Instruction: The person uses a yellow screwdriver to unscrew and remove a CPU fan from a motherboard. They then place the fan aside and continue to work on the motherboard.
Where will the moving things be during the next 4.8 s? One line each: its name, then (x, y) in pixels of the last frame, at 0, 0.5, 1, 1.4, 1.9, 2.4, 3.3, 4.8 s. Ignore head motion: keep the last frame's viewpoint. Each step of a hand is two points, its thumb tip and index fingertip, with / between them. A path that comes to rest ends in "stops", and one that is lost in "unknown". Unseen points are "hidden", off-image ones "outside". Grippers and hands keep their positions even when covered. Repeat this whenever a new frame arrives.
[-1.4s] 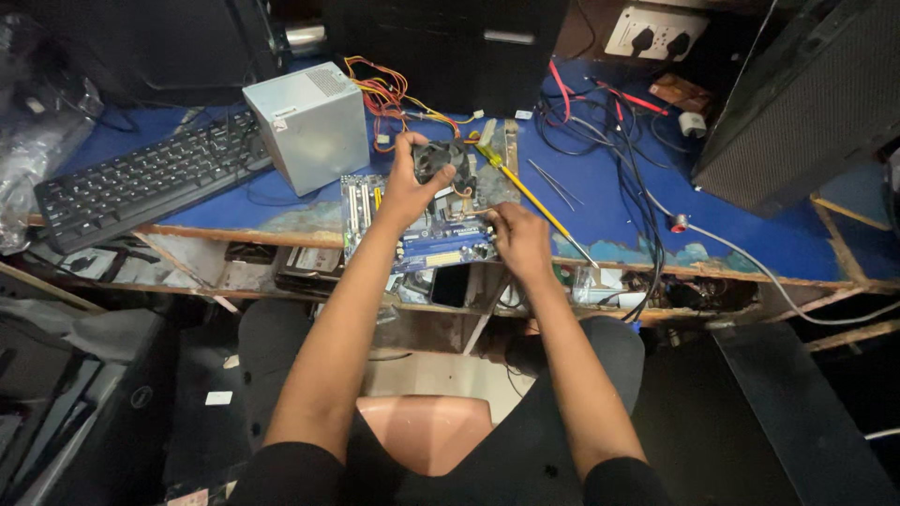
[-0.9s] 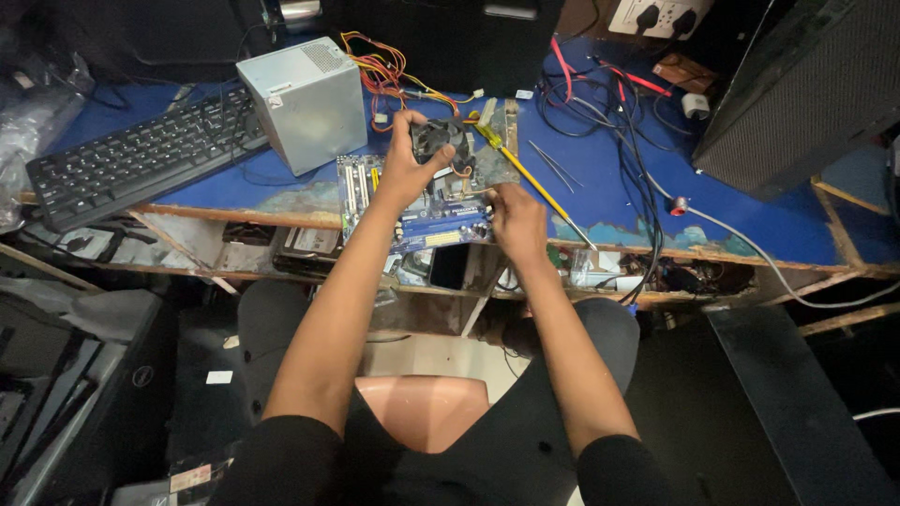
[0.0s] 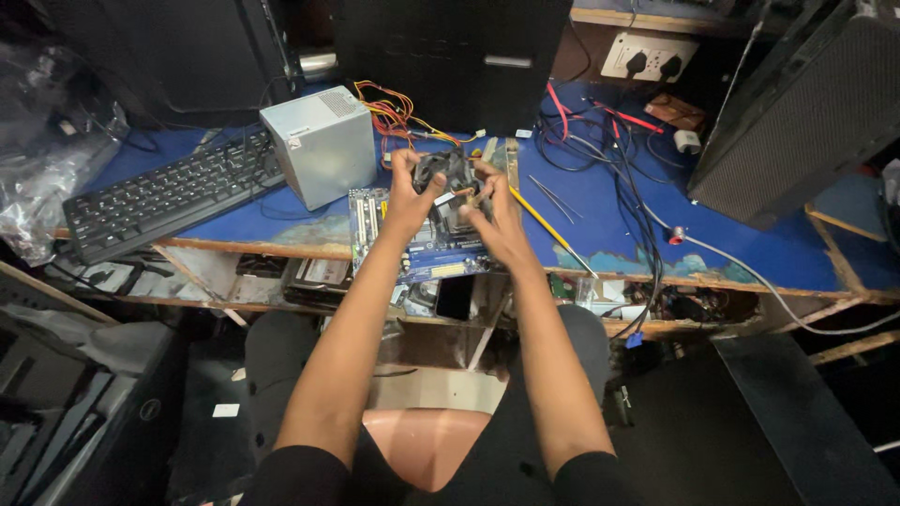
black CPU fan with heatsink: (446, 176) (475, 177) (557, 167) (606, 190) (612, 218) (617, 227) (610, 209) (608, 214)
left hand: (444, 177)/(419, 160) (406, 161)/(420, 145) (405, 159)/(426, 146) (408, 160)/(435, 160) (414, 160)/(441, 169) (416, 157)/(441, 168) (451, 231)/(410, 199) (380, 218)/(374, 195)
right hand: (463, 208)/(482, 176) (495, 174)/(515, 180) (581, 178)/(565, 156) (643, 193)/(645, 195) (658, 205)/(667, 217) (657, 233)/(681, 223) (582, 218)/(603, 201) (509, 201)/(516, 207)

